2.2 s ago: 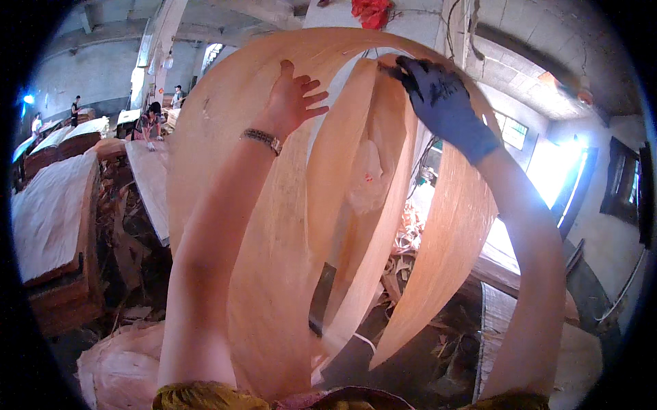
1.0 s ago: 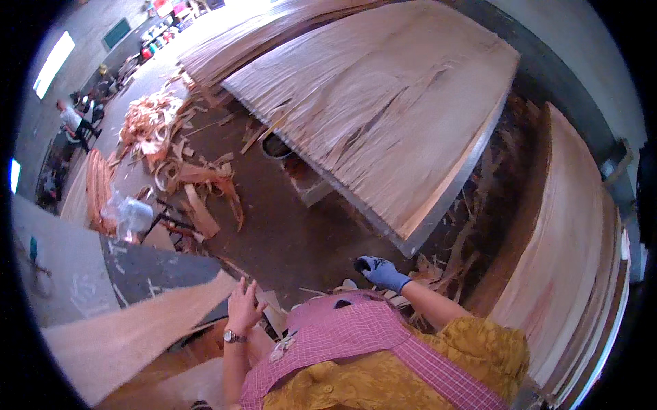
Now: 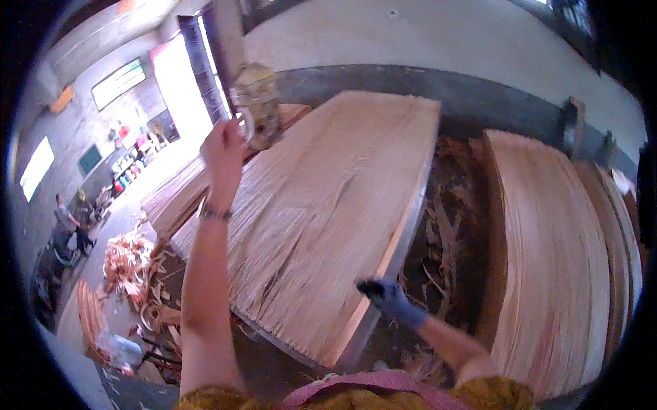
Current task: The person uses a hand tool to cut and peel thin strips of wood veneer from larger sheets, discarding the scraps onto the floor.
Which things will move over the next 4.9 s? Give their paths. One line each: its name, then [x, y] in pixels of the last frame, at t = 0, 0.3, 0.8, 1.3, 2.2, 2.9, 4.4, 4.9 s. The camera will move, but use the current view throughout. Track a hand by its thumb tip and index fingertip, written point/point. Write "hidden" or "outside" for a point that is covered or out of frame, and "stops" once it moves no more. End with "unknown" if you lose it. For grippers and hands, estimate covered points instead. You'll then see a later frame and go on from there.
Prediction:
white perforated tape strip: [246, 125] [260, 192] [295, 303] [320, 363] [206, 355] [242, 321] [146, 316] [148, 308]
small utility knife: [363, 285] [337, 273] [254, 230] hidden hidden hidden hidden hidden
left hand: [234, 121]/[239, 124] [290, 247]/[291, 240] [225, 205]/[261, 196] [283, 314]/[289, 309] [173, 347]/[173, 349] [210, 306]/[210, 308] [162, 321]/[160, 321] [129, 307]/[137, 309]
right hand: [362, 293]/[360, 282] [213, 98]/[227, 83] [240, 251]/[238, 254] [287, 320]/[278, 299] [239, 363]/[239, 364] [288, 356]/[299, 354] [177, 319]/[178, 317] [153, 311]/[155, 314]

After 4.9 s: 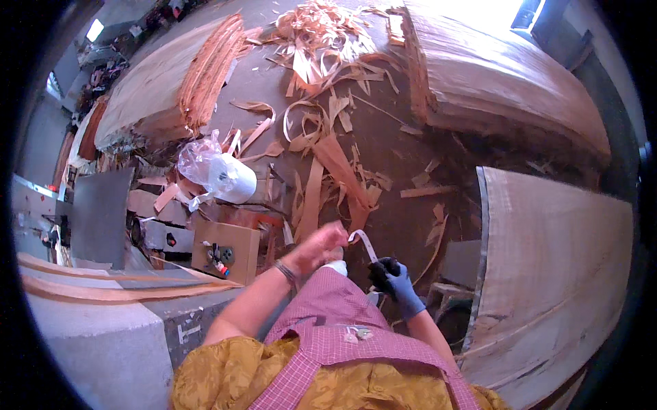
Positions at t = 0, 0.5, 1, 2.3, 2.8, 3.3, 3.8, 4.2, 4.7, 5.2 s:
white perforated tape strip: [368, 246] [295, 193] [279, 104] [348, 103] [332, 96] hidden hidden hidden outside outside
long narrow veneer strip: [340, 172] [340, 172] [340, 172] [374, 146] [407, 114] [407, 217] [387, 307] [369, 366] outside outside
small utility knife: hidden hidden [358, 125] hidden [436, 75] hidden hidden hidden hidden hidden
left hand: [338, 229]/[346, 233] [238, 158]/[246, 158] [290, 108]/[294, 112] [339, 108]/[346, 106] [343, 94]/[348, 106] [404, 115]/[418, 134] [441, 276]/[433, 288] [423, 360]/[413, 363] outside outside
right hand: [375, 267]/[371, 268] [357, 230]/[355, 231] [359, 128]/[360, 127] [401, 150]/[407, 156] [415, 82]/[420, 83] [471, 298]/[462, 297] outside outside unknown

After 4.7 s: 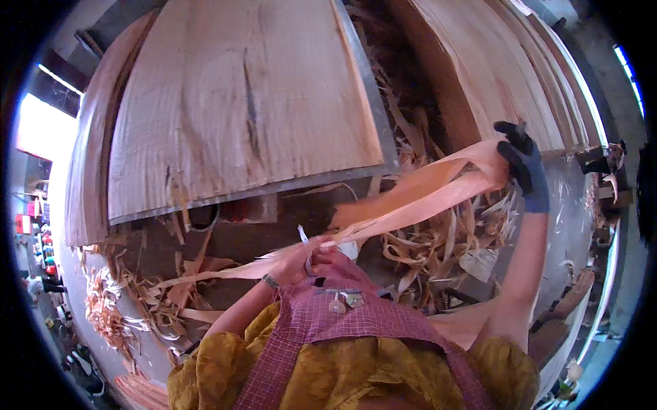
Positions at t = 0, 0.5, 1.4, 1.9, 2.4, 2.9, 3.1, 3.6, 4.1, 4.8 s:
white perforated tape strip: [304, 238] [427, 173] hidden hidden outside outside [220, 18] [223, 50] [268, 59] [254, 9]
long narrow veneer strip: [416, 197] [477, 115] outside outside outside outside outside [218, 41] [263, 34] [263, 6]
small utility knife: [521, 127] [502, 84] [481, 50] hidden hidden hidden hidden hidden hidden hidden
left hand: [324, 239]/[335, 242] [425, 145]/[439, 159] outside unknown
right hand: [503, 145]/[501, 125] [523, 117]/[516, 103] [474, 58]/[473, 49] [398, 49]/[389, 46] outside outside outside outside [274, 15]/[268, 16] outside

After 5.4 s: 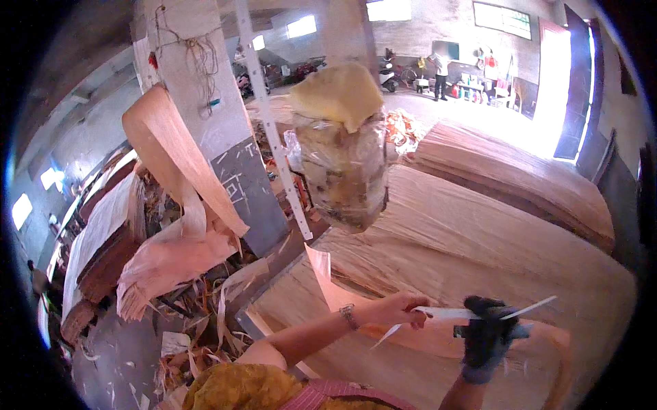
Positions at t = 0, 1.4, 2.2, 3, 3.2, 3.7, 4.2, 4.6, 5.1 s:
white perforated tape strip: [452, 313] outside outside stops
long narrow veneer strip: [436, 336] [444, 331] [423, 286] [415, 308] [405, 307] [401, 304] [404, 303] [404, 307] [436, 327]
small utility knife: [488, 332] [422, 345] [499, 326] [482, 363] [484, 363] [485, 362] [484, 363] [480, 367] [461, 347]
left hand: [421, 322]/[429, 316] [343, 316]/[345, 322] [336, 241]/[339, 247] [303, 311]/[284, 293] [279, 331]/[259, 313] [361, 284]/[351, 264] [349, 269]/[334, 258] [348, 269]/[334, 257] [366, 283]/[355, 264]
right hand: [496, 321]/[487, 305] [365, 397]/[361, 377] [498, 329]/[499, 321] [485, 364]/[487, 355] [486, 363]/[489, 353] [488, 363]/[490, 356] [485, 364]/[489, 356] [480, 367]/[486, 356] [455, 351]/[473, 338]

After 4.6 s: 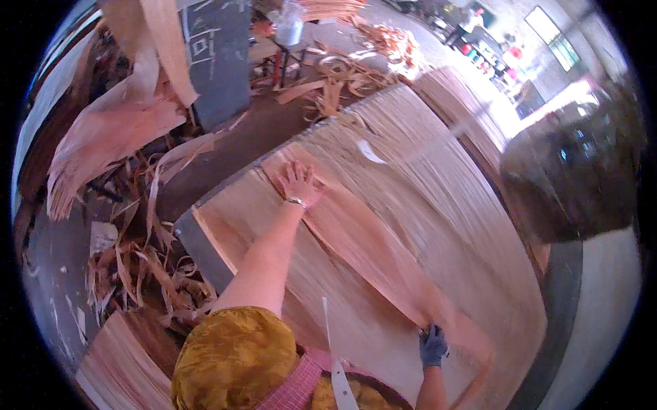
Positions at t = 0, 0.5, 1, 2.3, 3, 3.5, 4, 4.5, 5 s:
long narrow veneer strip: [375, 251] [400, 283] [395, 278] [352, 216] [342, 207] [372, 237] [387, 258] [411, 291] [402, 288]
small utility knife: [424, 333] [415, 309] [426, 296] [293, 185] [268, 173] [312, 224] [365, 272] [407, 310] [443, 339]
left hand: [323, 187]/[308, 165] [340, 211]/[331, 182] [330, 208]/[328, 183] [273, 166]/[286, 150] [274, 166]/[280, 164] [306, 193]/[309, 181] [334, 241]/[339, 218] [355, 268]/[364, 238] [349, 269]/[361, 239]
right hand: [424, 332]/[432, 325] [410, 312]/[427, 303] [426, 296]/[440, 290] [298, 195]/[300, 191] [273, 183]/[276, 177] [324, 238]/[323, 229] [375, 282]/[375, 277] [413, 316]/[411, 313] [447, 345]/[446, 339]

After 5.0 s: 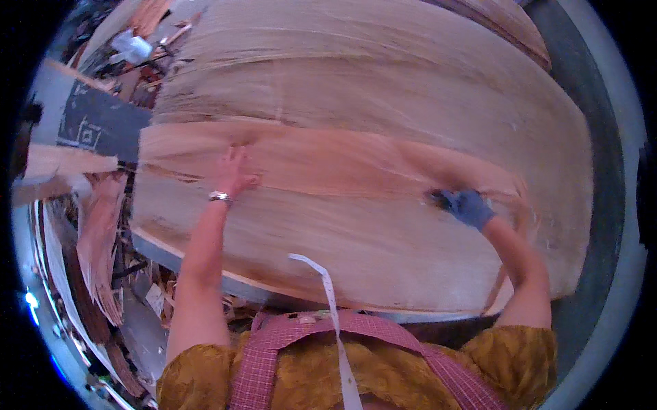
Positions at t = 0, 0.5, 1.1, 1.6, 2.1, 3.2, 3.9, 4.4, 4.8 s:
long narrow veneer strip: [334, 162] [260, 148] [206, 149] [190, 156] [208, 155] [315, 167] [360, 171] [364, 170] [358, 168]
small utility knife: [435, 196] [306, 148] [202, 131] [163, 127] [201, 128] [312, 134] [417, 191] [437, 213] [453, 178]
left hand: [252, 182]/[241, 148] [262, 168]/[247, 146] [167, 136]/[157, 129] [167, 138]/[156, 131] [166, 138]/[157, 132] [266, 154]/[249, 128] stops
right hand: [445, 202]/[441, 195] [315, 170]/[310, 160] [205, 134]/[207, 129] [168, 127]/[169, 122] [203, 129]/[206, 121] [322, 141]/[320, 136] [425, 202]/[426, 187] [443, 229]/[444, 209] [455, 193]/[462, 181]

